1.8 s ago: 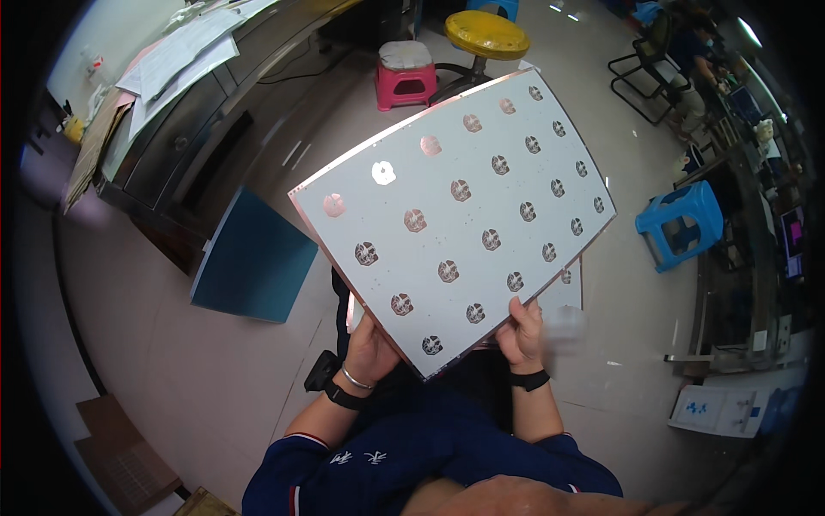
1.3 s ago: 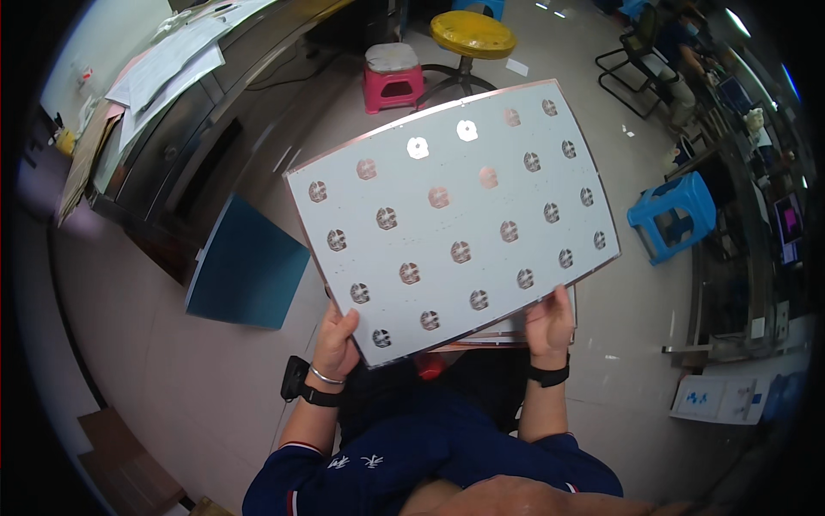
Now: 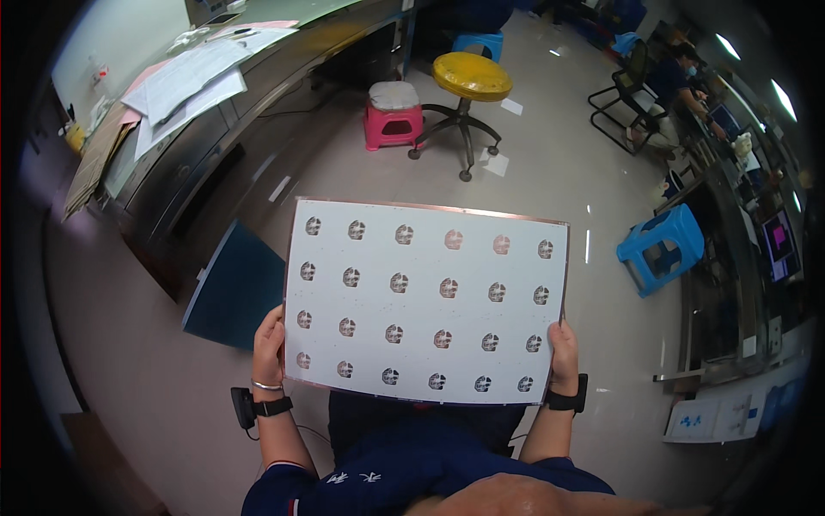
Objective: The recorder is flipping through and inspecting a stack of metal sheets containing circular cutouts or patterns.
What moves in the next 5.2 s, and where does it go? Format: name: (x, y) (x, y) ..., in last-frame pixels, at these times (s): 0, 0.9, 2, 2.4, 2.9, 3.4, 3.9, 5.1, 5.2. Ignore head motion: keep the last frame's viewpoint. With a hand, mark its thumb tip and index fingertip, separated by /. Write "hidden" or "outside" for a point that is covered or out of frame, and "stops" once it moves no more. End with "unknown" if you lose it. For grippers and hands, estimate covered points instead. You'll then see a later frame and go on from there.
copper-patterned metal sheet: (423, 302) (425, 293) (310, 321) (282, 310) (246, 292) stops
copper-patterned metal sheet: (444, 290) (444, 290) (444, 290) (444, 290) (464, 288) stops
left hand: (279, 321)/(291, 304) (287, 331)/(280, 296) (284, 367)/(288, 359) (256, 356)/(266, 346) (310, 314)/(314, 301) (358, 317)/(361, 296) (359, 317)/(353, 291) (314, 314)/(311, 294) (315, 314)/(311, 294)
right hand: (553, 323)/(537, 314) (560, 319)/(540, 310) (450, 340)/(435, 318) (472, 333)/(460, 313) (573, 313)/(578, 294) (565, 328)/(570, 310) (559, 330)/(565, 310) (591, 310)/(578, 298) (592, 310)/(579, 299)

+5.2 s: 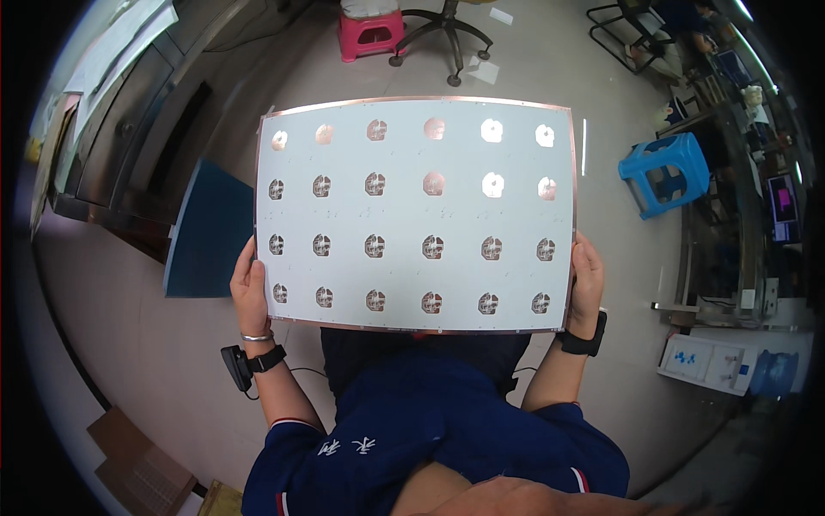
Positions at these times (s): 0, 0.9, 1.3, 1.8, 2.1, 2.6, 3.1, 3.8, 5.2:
copper-patterned metal sheet: (410, 215) (382, 219) (288, 216) (275, 257) (278, 261) (210, 241) stops
copper-patterned metal sheet: hidden hidden (425, 204) (425, 204) (425, 204) (425, 204) (448, 203) (437, 201) (414, 223)
left hand: (261, 260)/(257, 237) (252, 259)/(250, 230) (225, 294)/(236, 261) (269, 303)/(277, 291) (270, 303)/(275, 297) (231, 284)/(238, 273) (288, 239)/(302, 240) (314, 241)/(307, 250) (270, 270)/(265, 271)
right hand: (579, 244)/(564, 227) (576, 241)/(557, 222) (473, 243)/(466, 210) (415, 273)/(395, 243) (419, 275)/(396, 253) (492, 239)/(481, 216) (566, 244)/(569, 224) (554, 249)/(559, 228) (577, 256)/(561, 255)

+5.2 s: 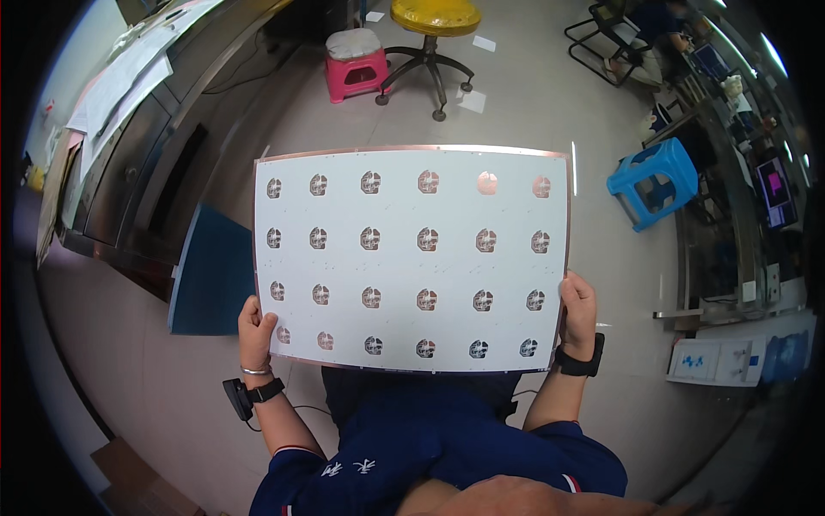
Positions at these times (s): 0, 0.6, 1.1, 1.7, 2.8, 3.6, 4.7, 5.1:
copper-patterned metal sheet: (406, 263) (369, 215) (344, 224) (338, 240) (287, 298) (225, 277) stops
copper-patterned metal sheet: hidden (521, 225) (521, 225) (521, 225) (521, 225) (440, 237) (437, 240) (437, 230)
left hand: (275, 310)/(270, 311) (243, 305)/(257, 263) (293, 305)/(276, 267) (271, 300)/(269, 272) (263, 340)/(269, 333) (294, 277)/(306, 280) (318, 280)/(316, 283) (308, 283)/(306, 288)
right hand: (565, 281)/(549, 282) (512, 278)/(498, 256) (533, 274)/(524, 249) (521, 282)/(506, 256) (486, 283)/(470, 260) (553, 265)/(556, 244) (543, 266)/(550, 248) (568, 252)/(568, 236)

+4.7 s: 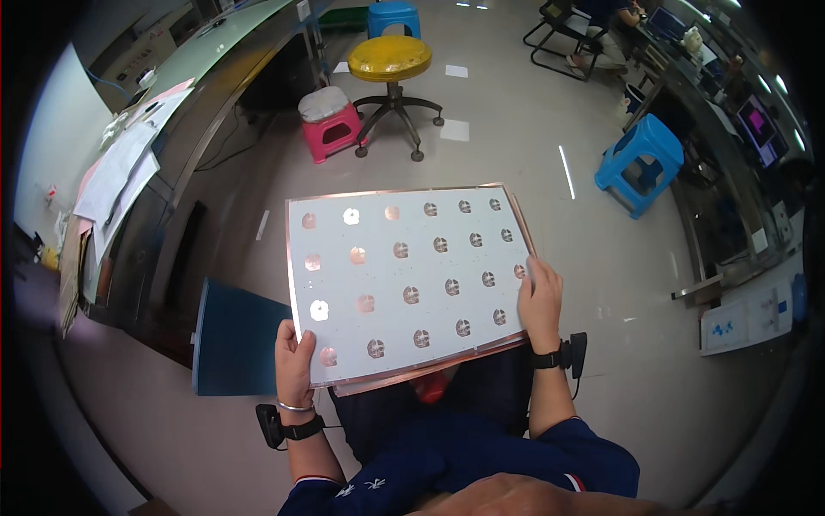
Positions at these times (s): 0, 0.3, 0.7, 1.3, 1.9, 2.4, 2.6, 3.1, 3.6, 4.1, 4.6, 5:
copper-patterned metal sheet: (407, 277) (404, 269) (410, 295) (364, 249) (406, 282) (420, 241) (411, 248) (380, 264) (361, 270) (351, 296) (304, 304) (311, 330)
left hand: (308, 329)/(307, 332) (299, 333)/(299, 338) (279, 340)/(284, 344) (339, 336)/(324, 304) (287, 329)/(312, 298) (363, 345)/(353, 310) (330, 339)/(322, 309) (277, 343)/(277, 323) (274, 351)/(269, 329) (243, 358)/(265, 330) (305, 365)/(289, 350) (305, 387)/(304, 375)
right hand: (528, 280)/(531, 261) (549, 261)/(547, 245) (551, 281)/(537, 266) (499, 303)/(486, 281) (518, 296)/(499, 277) (506, 298)/(497, 272) (567, 275)/(556, 261) (559, 273)/(539, 255) (549, 277)/(530, 261) (517, 276)/(498, 267) (375, 360)/(370, 336) (364, 361)/(347, 330)

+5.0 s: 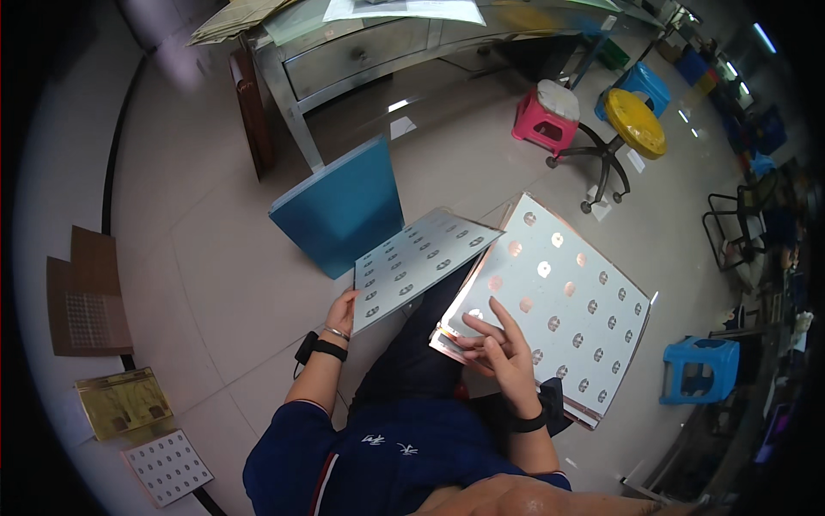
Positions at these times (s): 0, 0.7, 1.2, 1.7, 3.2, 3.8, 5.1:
copper-patterned metal sheet: (415, 258) (345, 209) (344, 207) (350, 201) (366, 206) stops
left hand: (358, 291)/(366, 282) (312, 252)/(309, 257) (320, 243)/(306, 238) (318, 240)/(310, 235) (462, 270)/(456, 272) (474, 286)/(467, 275) (408, 226)/(445, 228)
right hand: (488, 339)/(491, 302) (513, 329)/(514, 302) (509, 333)/(509, 311) (506, 336)/(504, 314) (598, 393)/(612, 377) (614, 391)/(626, 380) (626, 377)/(620, 357)

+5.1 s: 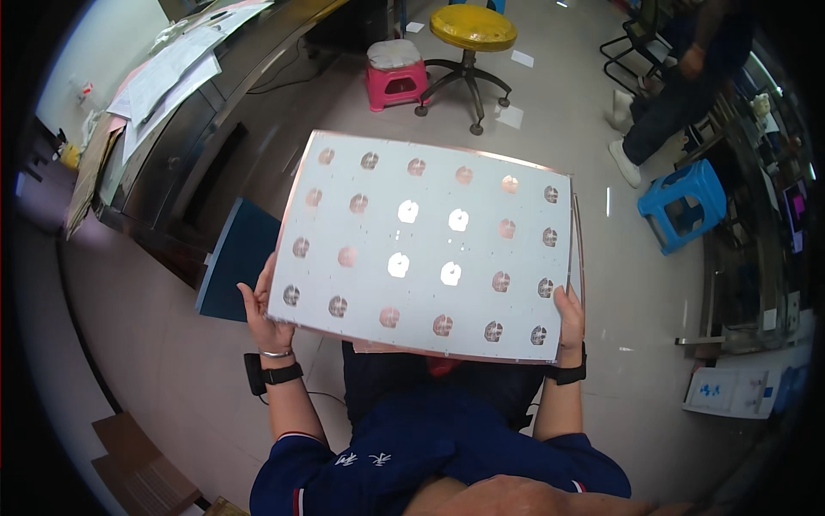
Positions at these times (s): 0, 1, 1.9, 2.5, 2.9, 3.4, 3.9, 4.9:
copper-patterned metal sheet: (428, 245) (446, 251) (424, 237) (410, 244) (402, 272) (332, 274) (322, 299) (248, 271)
left hand: (245, 281)/(278, 261) (311, 278)/(348, 259) (297, 296)/(313, 283) (284, 300)/(302, 296) (276, 305)/(295, 296) (291, 337)/(307, 314) (304, 341)/(314, 332) (305, 288)/(314, 281)
right hand: (555, 289)/(541, 269) (547, 290)/(537, 263) (604, 284)/(594, 260) (602, 278)/(589, 255) (589, 276)/(561, 263) (467, 288)/(456, 275) (393, 316)/(385, 284) (562, 267)/(566, 244)

